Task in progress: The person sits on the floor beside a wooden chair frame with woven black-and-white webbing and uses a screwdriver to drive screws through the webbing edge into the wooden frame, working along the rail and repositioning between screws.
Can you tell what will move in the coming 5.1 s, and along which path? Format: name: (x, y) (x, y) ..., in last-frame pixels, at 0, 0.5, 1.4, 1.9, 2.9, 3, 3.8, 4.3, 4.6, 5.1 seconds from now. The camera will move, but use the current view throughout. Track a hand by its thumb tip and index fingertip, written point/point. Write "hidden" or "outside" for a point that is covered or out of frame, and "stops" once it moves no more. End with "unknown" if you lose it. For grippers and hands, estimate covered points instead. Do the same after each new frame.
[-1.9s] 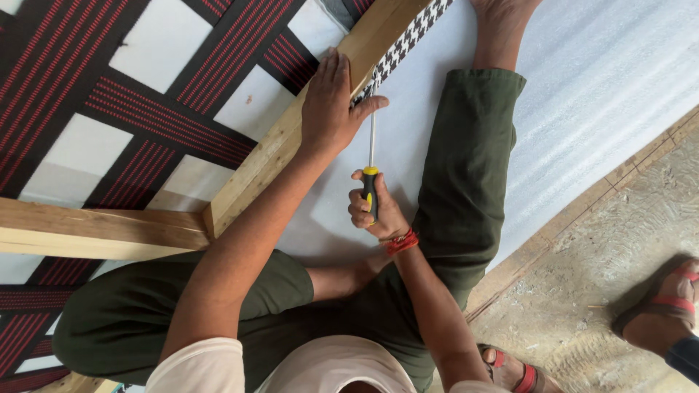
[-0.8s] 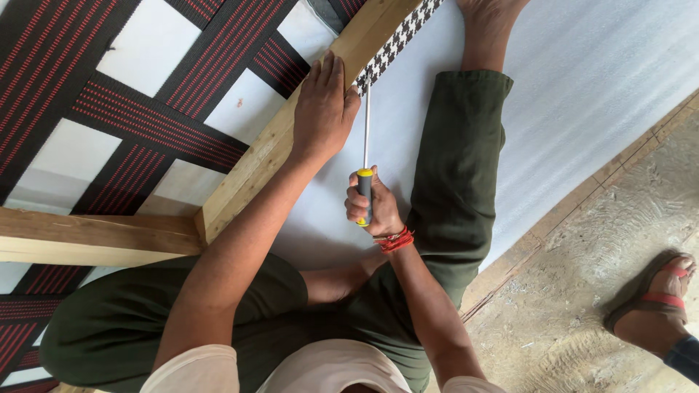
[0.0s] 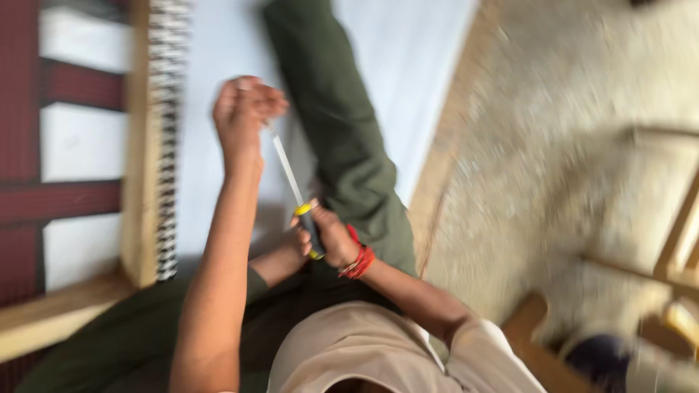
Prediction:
screwdriver with black and yellow handle: (299, 199) (296, 197) (446, 169) (577, 97) outside outside (279, 26) (306, 63) (293, 71) (294, 79)
left hand: (259, 72)/(272, 77) (478, 189)/(501, 145) (233, 363)/(227, 360) (193, 380)/outside (171, 354)/outside (168, 358)/outside (200, 360)/(184, 376) (189, 43)/(164, 23) (191, 57)/(183, 50) (192, 66)/(171, 58)
right hand: (314, 197)/(293, 220) (303, 194)/(288, 217) (427, 178)/(430, 168) (508, 138)/(522, 112) outside outside (309, 60)/(304, 61) (331, 83)/(335, 95) (322, 91)/(317, 94) (322, 96)/(315, 89)

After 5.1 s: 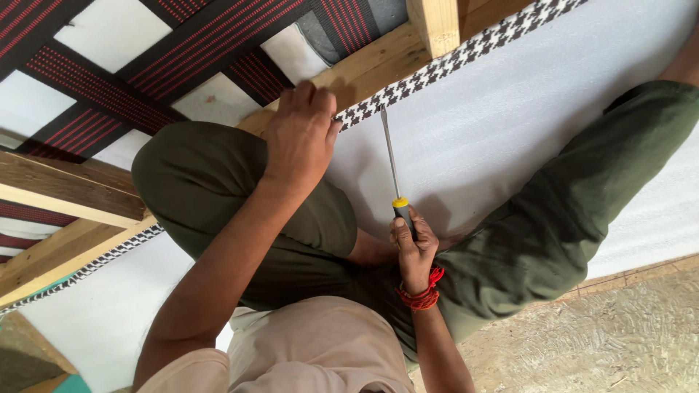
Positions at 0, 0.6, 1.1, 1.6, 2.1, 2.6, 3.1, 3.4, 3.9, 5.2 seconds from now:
screwdriver with black and yellow handle: (396, 183) (383, 184) (377, 196) (386, 192) (387, 192) (388, 182) (382, 185) (381, 185) (382, 188) (376, 188)
left hand: (338, 124)/(329, 112) (335, 130)/(329, 99) (304, 163)/(306, 141) (320, 159)/(319, 153) (315, 156)/(323, 126) (350, 148)/(334, 114) (373, 144)/(331, 90) stops
right hand: (398, 220)/(401, 204) (389, 221)/(392, 200) (386, 232)/(389, 210) (394, 229)/(398, 207) (395, 228)/(398, 206) (393, 220)/(399, 198) (383, 221)/(395, 197) (382, 221)/(396, 198) (383, 226)/(397, 202) (379, 217)/(372, 200)

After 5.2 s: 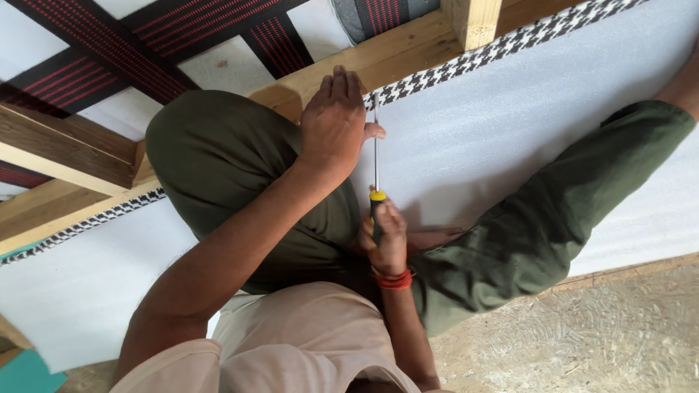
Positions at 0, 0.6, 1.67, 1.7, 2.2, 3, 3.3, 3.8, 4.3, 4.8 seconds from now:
screwdriver with black and yellow handle: (377, 177) (382, 169) (419, 148) (412, 153) (392, 172) (403, 160) (409, 152) (413, 145) (412, 155) (410, 156)
left hand: (383, 138)/(349, 76) (384, 134)/(348, 72) (364, 118)/(361, 86) (364, 116)/(361, 87) (389, 131)/(349, 72) (393, 129)/(350, 72) (395, 123)/(354, 70) (397, 117)/(359, 64) (399, 115)/(361, 66) (402, 136)/(407, 133)
right hand: (378, 206)/(371, 188) (378, 198)/(393, 180) (415, 185)/(407, 174) (413, 187)/(404, 177) (399, 201)/(388, 190) (405, 185)/(409, 173) (408, 170)/(419, 165) (410, 167)/(411, 161) (431, 177)/(416, 163) (411, 180)/(426, 160)

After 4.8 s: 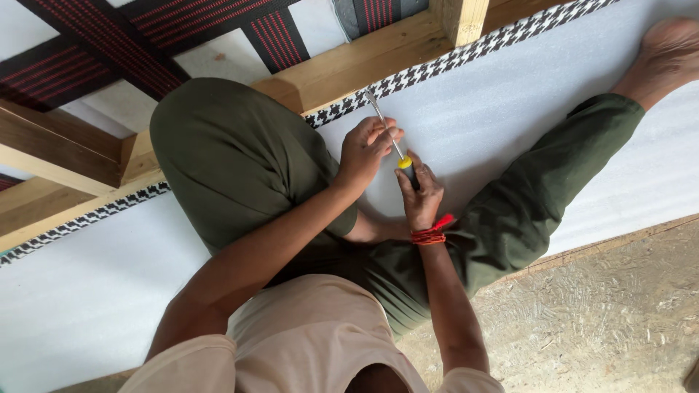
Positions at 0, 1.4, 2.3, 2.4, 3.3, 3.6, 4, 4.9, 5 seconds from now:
screwdriver with black and yellow handle: (398, 150) (407, 169) (413, 170) (394, 159) (385, 163) (387, 164) (391, 168) (371, 168) (372, 166)
left hand: (390, 130)/(393, 128) (386, 115)/(397, 113) (430, 186)/(444, 169) (372, 104)/(376, 67) (402, 120)/(362, 55) (400, 127)/(357, 61) (401, 129)/(359, 61) stops
right hand: (398, 173)/(412, 153) (409, 198)/(420, 178) (402, 209)/(397, 190) (401, 199)/(394, 182) (388, 199)/(396, 172) (385, 200)/(395, 174) (390, 199)/(402, 177) (383, 190)/(357, 182) (384, 189)/(358, 179)

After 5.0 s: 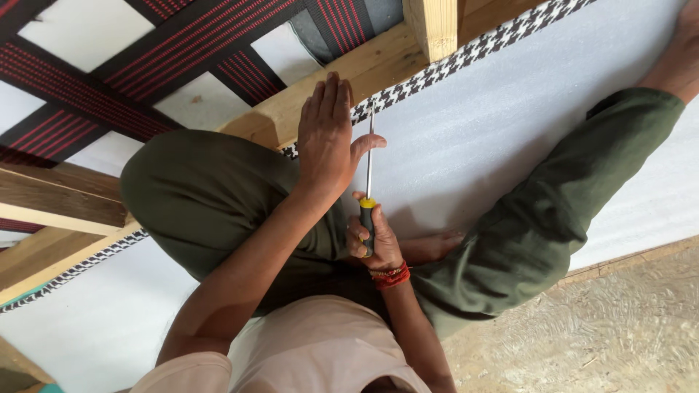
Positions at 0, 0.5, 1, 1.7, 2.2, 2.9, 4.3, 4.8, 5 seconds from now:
screwdriver with black and yellow handle: (369, 183) (384, 171) (383, 167) (383, 172) (381, 165) (377, 189) (396, 169) (397, 169) (406, 175)
left hand: (385, 146)/(341, 85) (388, 142)/(343, 79) (391, 140)/(343, 79) (394, 135)/(344, 79) (361, 108)/(345, 76) (374, 113)/(386, 113) (377, 101)/(375, 85) (407, 122)/(366, 64) (407, 121)/(366, 63)
right hand: (382, 207)/(356, 197) (375, 193)/(390, 176) (374, 194)/(386, 176) (402, 185)/(367, 191) (394, 187)/(370, 185) (392, 213)/(368, 207) (393, 205)/(400, 181) (398, 206)/(407, 182) (401, 211)/(417, 187)

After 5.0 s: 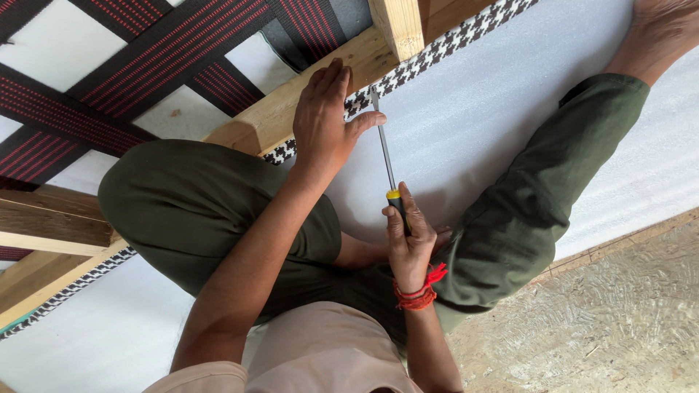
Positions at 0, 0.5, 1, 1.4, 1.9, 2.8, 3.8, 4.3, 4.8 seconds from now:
screwdriver with black and yellow handle: (390, 175) (378, 177) (379, 171) (368, 173) (378, 160) (375, 153) (391, 213) (411, 206) (428, 175)
left hand: (386, 121)/(342, 68) (384, 125)/(345, 74) (384, 124)/(345, 70) (385, 120)/(346, 70) (384, 119)/(348, 68) (387, 117)/(350, 68) (434, 136)/(445, 136) (341, 117)/(330, 97) (341, 108)/(336, 103)
right hand: (389, 211)/(402, 185) (382, 210)/(382, 187) (378, 202)/(383, 179) (381, 198)/(364, 182) (375, 189)/(377, 169) (376, 179)/(372, 161) (387, 236)/(387, 229) (400, 221)/(386, 214) (407, 195)/(401, 182)

